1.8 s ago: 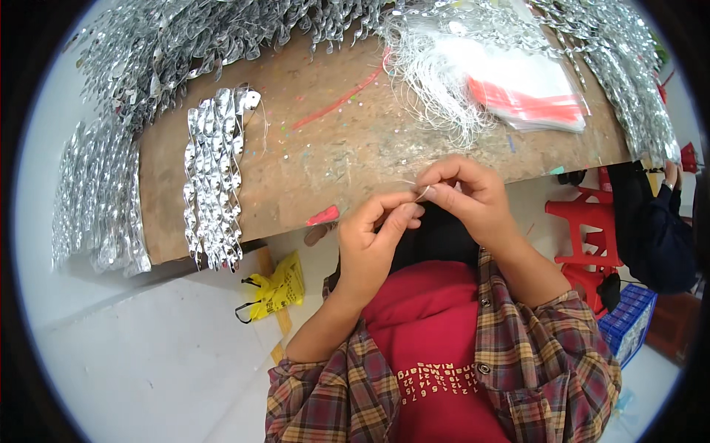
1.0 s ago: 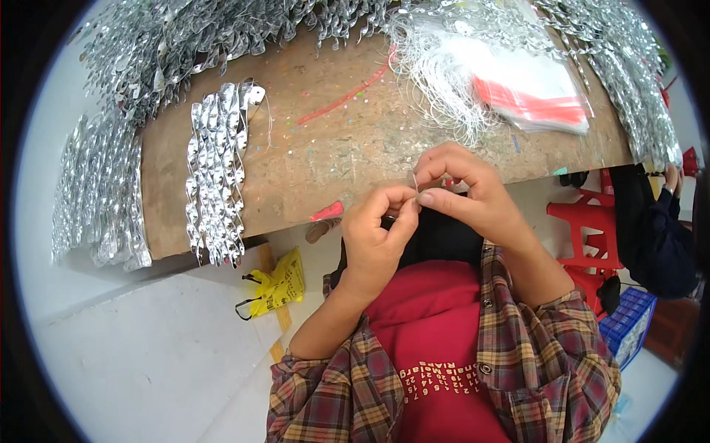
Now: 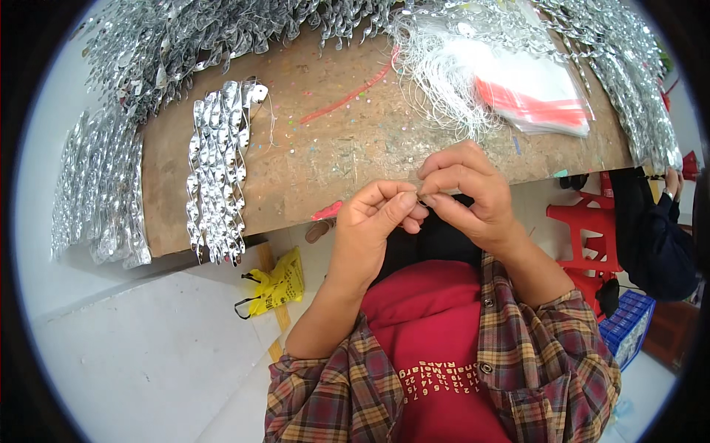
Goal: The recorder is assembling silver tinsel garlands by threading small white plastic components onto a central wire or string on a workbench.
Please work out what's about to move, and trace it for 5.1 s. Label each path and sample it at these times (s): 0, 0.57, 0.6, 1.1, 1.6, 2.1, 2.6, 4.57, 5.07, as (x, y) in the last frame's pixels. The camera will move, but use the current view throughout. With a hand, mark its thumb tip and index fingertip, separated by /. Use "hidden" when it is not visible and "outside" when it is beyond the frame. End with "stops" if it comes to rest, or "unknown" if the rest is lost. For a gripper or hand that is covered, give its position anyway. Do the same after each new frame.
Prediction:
twisted silver strip: hidden hidden hidden hidden hidden (491, 152) (198, 179) hidden hidden
short white string: (420, 196) (418, 196) (418, 196) (430, 183) (424, 203) hidden hidden hidden hidden
left hand: (404, 194)/(409, 189) (406, 198)/(409, 195) (406, 197)/(409, 194) (408, 205)/(410, 195) (406, 216)/(415, 212) (430, 208)/(435, 189) (202, 171)/(194, 163) (378, 186)/(382, 170) (300, 123)/(311, 104)
right hand: (433, 195)/(432, 189) (428, 199)/(426, 194) (428, 199)/(427, 194) (448, 177)/(449, 172) (429, 186)/(427, 185) (625, 93)/(619, 77) (514, 96)/(505, 89) outside (419, 259)/(407, 238)

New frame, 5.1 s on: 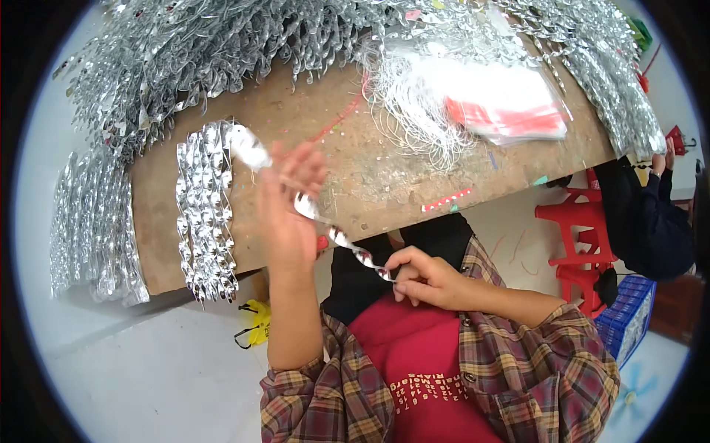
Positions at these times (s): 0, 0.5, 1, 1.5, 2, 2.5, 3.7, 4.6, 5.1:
twisted silver strip: (316, 216) (332, 203) (365, 204) (386, 210) (392, 215) (400, 220) (355, 257) hidden hidden
short white string: hidden hidden hidden (397, 204) (397, 205) (403, 214) (390, 219) (402, 217) (397, 214)
left hand: (275, 169)/(285, 146) (339, 221)/(332, 191) (371, 229)/(361, 198) (386, 234)/(384, 201) (391, 240)/(387, 206) (388, 214)/(394, 205) (353, 272)/(357, 244) (390, 239)/(395, 225) (388, 230)/(390, 223)
right hand: (404, 284)/(391, 266) (418, 155)/(418, 151) (413, 160)/(415, 159) (413, 208)/(413, 199) (411, 204)/(405, 190) (415, 212)/(409, 202) (416, 184)/(412, 188) (414, 194)/(410, 194) (424, 194)/(418, 181)

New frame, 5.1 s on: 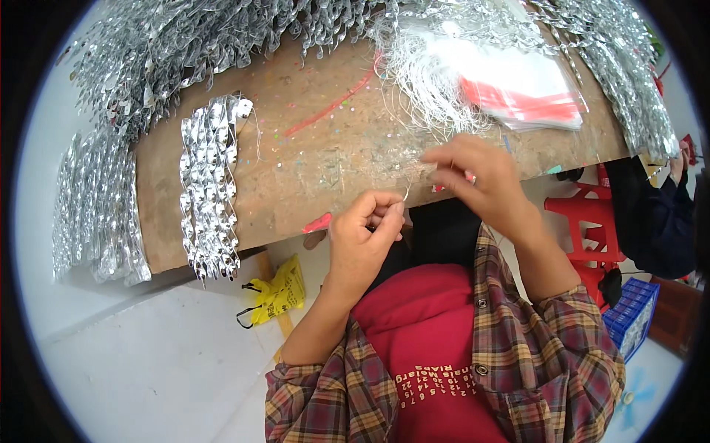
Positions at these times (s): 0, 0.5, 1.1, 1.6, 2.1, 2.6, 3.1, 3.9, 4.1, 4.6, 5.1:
twisted silver strip: hidden hidden hidden hidden (383, 242) (381, 242) (398, 239) (423, 235) (429, 234) (359, 239) hidden
short white string: (407, 193) (406, 199) (403, 194) (401, 190) (401, 194) (404, 198) (406, 195) (407, 190) (438, 186) (360, 200) hidden
left hand: (397, 209)/(399, 202) (398, 210)/(400, 204) (391, 203)/(397, 188) (396, 203)/(397, 199) (388, 198)/(395, 194) (388, 202)/(392, 197) (395, 205)/(397, 196) (399, 208)/(405, 195) (428, 251)/(439, 208) (342, 201)/(341, 179) (183, 114)/(169, 99)
right hand: (436, 172)/(430, 158) (416, 195)/(415, 191) (416, 193)/(415, 191) (414, 196)/(412, 187) (413, 193)/(412, 188) (411, 199)/(405, 191) (422, 193)/(418, 189) (418, 187)/(414, 178) (435, 146)/(437, 147) (503, 96)/(497, 88) (494, 69)/(491, 67)

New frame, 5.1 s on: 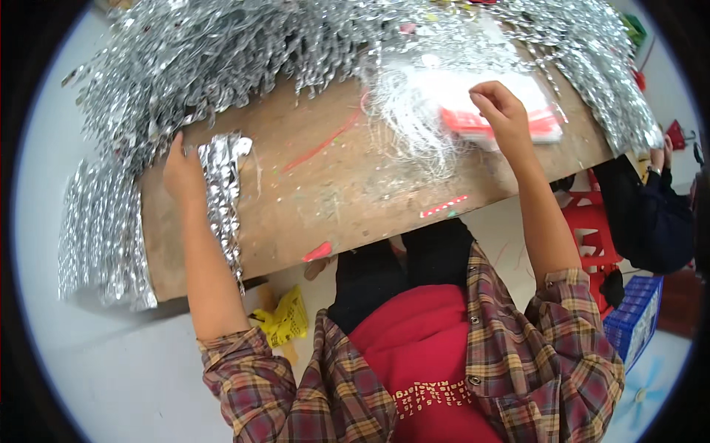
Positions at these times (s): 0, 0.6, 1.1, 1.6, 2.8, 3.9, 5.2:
twisted silver strip: hidden hidden hidden hidden (337, 272) (361, 226) (378, 211)
short white string: hidden hidden hidden hidden hidden (375, 175) (400, 198)
left hand: (190, 147)/(176, 132) (271, 199)/(263, 171) (271, 239)/(258, 217) (291, 247)/(283, 226) (334, 223)/(318, 196) (393, 233)/(389, 224) (385, 240)/(374, 208)
right hand: (475, 96)/(472, 94) (461, 59)/(456, 53) (487, 72)/(481, 65) (391, 49)/(375, 38) (418, 162)/(413, 159) (401, 210)/(390, 199) (422, 199)/(421, 200)

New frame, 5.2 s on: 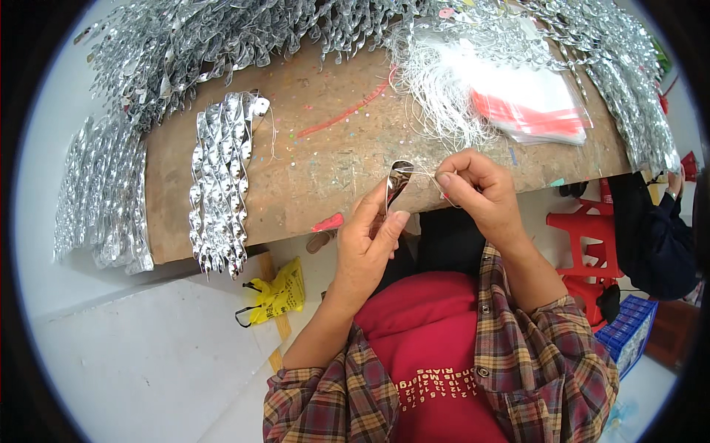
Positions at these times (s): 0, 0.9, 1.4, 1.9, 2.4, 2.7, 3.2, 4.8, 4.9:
twisted silver strip: (396, 186) (395, 184) (413, 204) (413, 206) (368, 226) (340, 239) (375, 233) hidden hidden
short white string: (422, 174) (425, 174) (428, 182) (423, 188) (433, 196) (431, 171) (406, 201) (414, 203) (416, 203)
left hand: (401, 216)/(392, 182) (401, 220)/(388, 182) (417, 229)/(411, 191) (401, 191)/(409, 187) (426, 186)/(423, 172) (414, 203)/(417, 172) (375, 248)/(376, 221) (407, 213)/(407, 208) (408, 214)/(409, 208)
right hand: (444, 178)/(443, 179) (448, 181)/(447, 181) (434, 185)/(429, 182) (434, 193)/(430, 190) (431, 177)/(424, 186) (455, 151)/(446, 158) (442, 165)/(431, 170) (427, 201)/(422, 193) (427, 200)/(423, 192)

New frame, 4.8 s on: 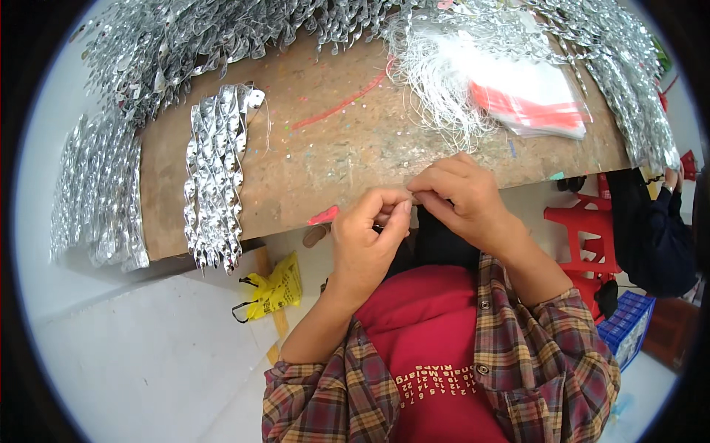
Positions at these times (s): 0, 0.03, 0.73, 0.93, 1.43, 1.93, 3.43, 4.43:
short white string: (412, 196) (414, 196) (407, 189) (410, 190) (412, 191) (412, 193) (410, 189) (414, 181)
left hand: (404, 206)/(405, 200) (406, 207)/(407, 201) (398, 197)/(402, 191) (404, 203)/(402, 199) (399, 192)/(406, 189) (397, 192)/(406, 189) (401, 196)/(409, 184) (403, 195)/(408, 183)
right hand: (425, 194)/(420, 185) (425, 192)/(421, 184) (423, 196)/(419, 192) (419, 195)/(419, 188) (425, 192)/(424, 183) (422, 193)/(423, 188) (422, 189)/(421, 187) (432, 176)/(431, 174)

